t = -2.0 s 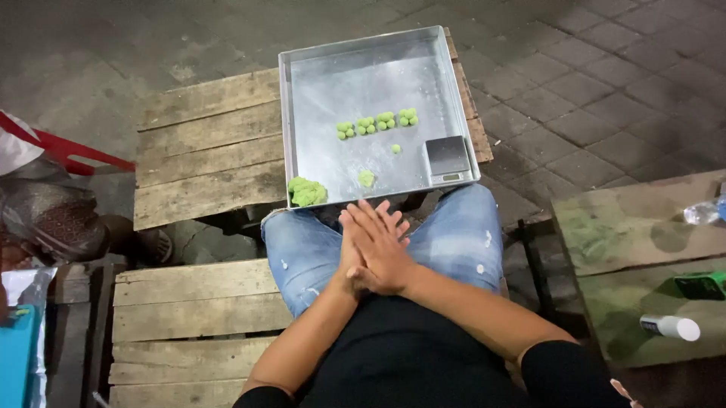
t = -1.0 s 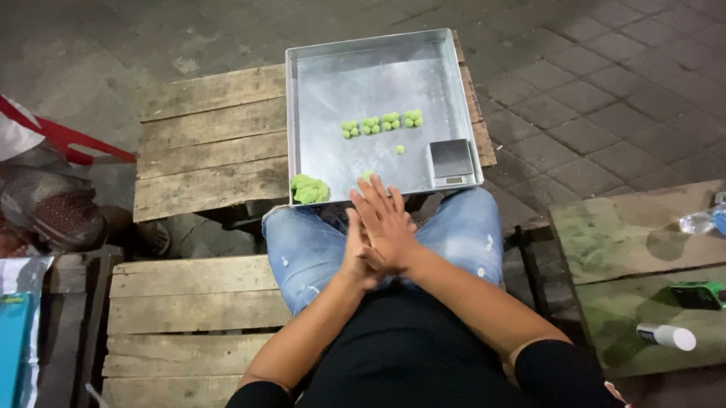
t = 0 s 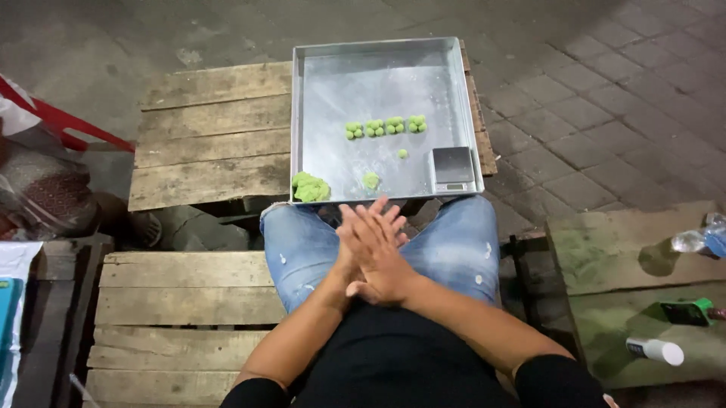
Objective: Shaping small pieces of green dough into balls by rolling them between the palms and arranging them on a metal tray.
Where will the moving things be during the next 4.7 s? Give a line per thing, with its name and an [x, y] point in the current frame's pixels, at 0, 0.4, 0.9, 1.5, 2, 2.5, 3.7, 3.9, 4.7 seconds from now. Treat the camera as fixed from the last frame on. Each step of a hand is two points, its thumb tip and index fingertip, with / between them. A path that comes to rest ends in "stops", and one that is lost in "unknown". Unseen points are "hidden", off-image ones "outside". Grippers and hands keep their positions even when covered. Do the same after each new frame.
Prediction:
left hand: [345, 207]/[380, 198] [350, 216]/[381, 203] [352, 208]/[393, 205] [342, 200]/[390, 197] [343, 204]/[383, 197] [351, 205]/[391, 200] [355, 265]/[353, 210] [348, 201]/[394, 199] [356, 222]/[377, 194]
right hand: [346, 303]/[336, 229] [346, 300]/[339, 225] [344, 284]/[340, 214] [357, 260]/[363, 200] [357, 273]/[357, 214] [351, 281]/[349, 213] [357, 271]/[356, 208] [363, 258]/[368, 200] [356, 264]/[360, 204]

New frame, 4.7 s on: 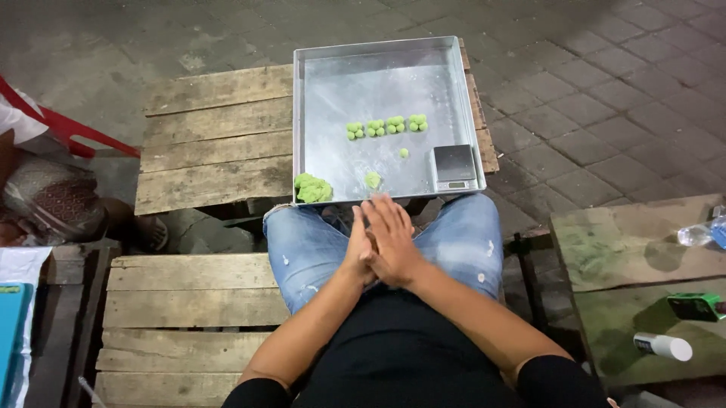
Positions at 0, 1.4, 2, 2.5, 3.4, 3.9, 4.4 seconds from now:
left hand: [359, 221]/[380, 194] [361, 259]/[359, 209] [353, 203]/[392, 199] [360, 255]/[363, 206] [362, 211]/[393, 209] [353, 204]/[395, 202] [364, 205]/[397, 198]
right hand: [359, 263]/[363, 204] [359, 270]/[361, 210] [365, 257]/[370, 201] [359, 265]/[362, 204] [360, 265]/[362, 207] [352, 285]/[350, 217] [363, 259]/[366, 200]

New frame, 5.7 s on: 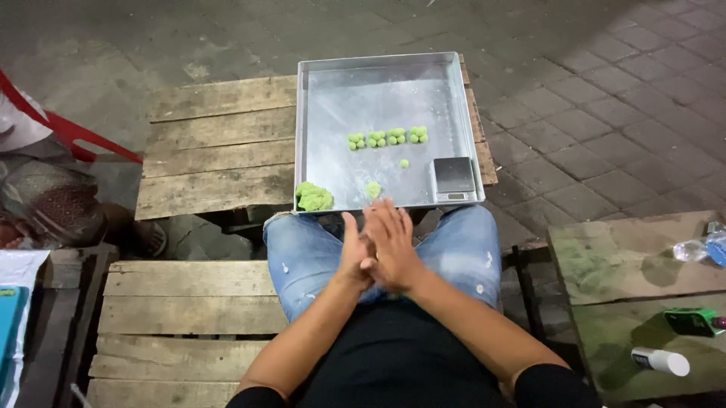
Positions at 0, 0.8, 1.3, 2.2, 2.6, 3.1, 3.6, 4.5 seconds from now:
left hand: [346, 207]/[390, 201] [341, 205]/[384, 199] [336, 210]/[374, 189] [346, 226]/[376, 201] [361, 225]/[390, 202] [344, 218]/[377, 196] [353, 220]/[381, 201] [357, 219]/[393, 206]
right hand: [361, 272]/[366, 209] [359, 275]/[363, 208] [348, 308]/[345, 230] [372, 285]/[364, 208] [359, 305]/[358, 222] [372, 274]/[378, 207] [357, 306]/[356, 225] [361, 284]/[360, 211]

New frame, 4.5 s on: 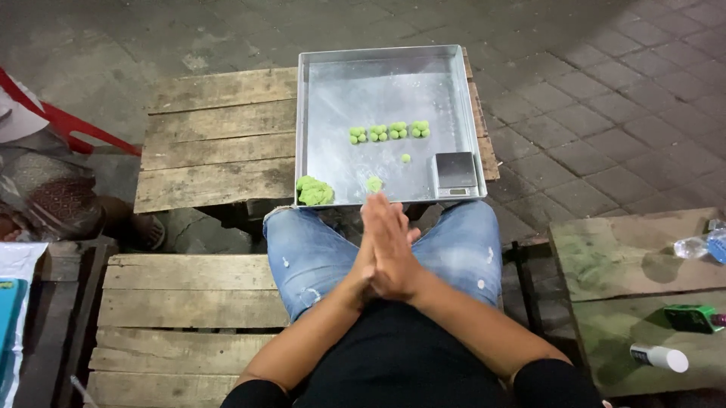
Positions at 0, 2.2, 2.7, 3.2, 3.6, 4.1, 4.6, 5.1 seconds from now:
left hand: [359, 214]/[395, 202] [377, 229]/[399, 198] [352, 206]/[393, 197] [354, 222]/[386, 204] [352, 279]/[362, 209] [359, 202]/[405, 200] [351, 206]/[392, 199] [350, 223]/[380, 204]
right hand: [364, 280]/[362, 207] [366, 271]/[371, 203] [367, 274]/[368, 207] [358, 286]/[358, 214] [364, 269]/[368, 203] [368, 249]/[371, 191] [368, 245]/[377, 193] [359, 264]/[364, 208]

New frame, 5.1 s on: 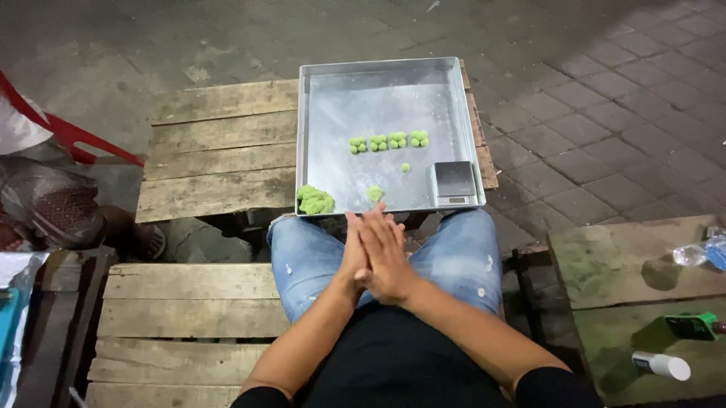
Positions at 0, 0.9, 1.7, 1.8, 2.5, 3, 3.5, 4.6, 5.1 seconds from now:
left hand: [351, 230]/[381, 211] [345, 212]/[386, 205] [357, 220]/[396, 213] [357, 217]/[398, 211] [357, 215]/[397, 208] [350, 225]/[375, 206] [356, 212]/[394, 208] [360, 250]/[370, 211] [351, 206]/[395, 206]
right hand: [361, 271]/[365, 215] [359, 277]/[358, 212] [364, 269]/[364, 210] [371, 258]/[375, 204] [368, 267]/[370, 209] [362, 271]/[367, 216] [353, 284]/[352, 217] [358, 275]/[362, 213] [362, 273]/[367, 212]

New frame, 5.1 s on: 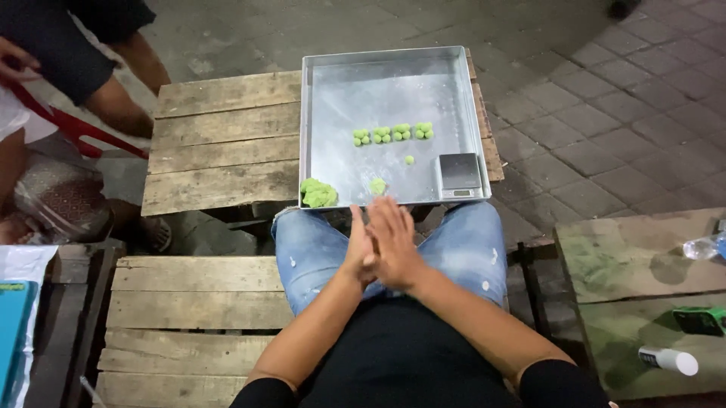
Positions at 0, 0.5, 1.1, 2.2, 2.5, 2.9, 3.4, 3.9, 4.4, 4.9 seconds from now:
left hand: [353, 198]/[398, 198] [361, 199]/[402, 201] [351, 206]/[389, 199] [349, 211]/[391, 203] [351, 204]/[395, 199] [349, 206]/[393, 203] [353, 208]/[390, 200] [361, 200]/[400, 202] [353, 223]/[380, 202] [356, 206]/[393, 207]
right hand: [364, 266]/[369, 204] [362, 268]/[364, 203] [359, 269]/[363, 208] [359, 274]/[362, 211] [365, 265]/[368, 205] [359, 269]/[364, 209] [354, 283]/[354, 215] [365, 252]/[368, 198] [359, 270]/[363, 211] [353, 242]/[360, 179]

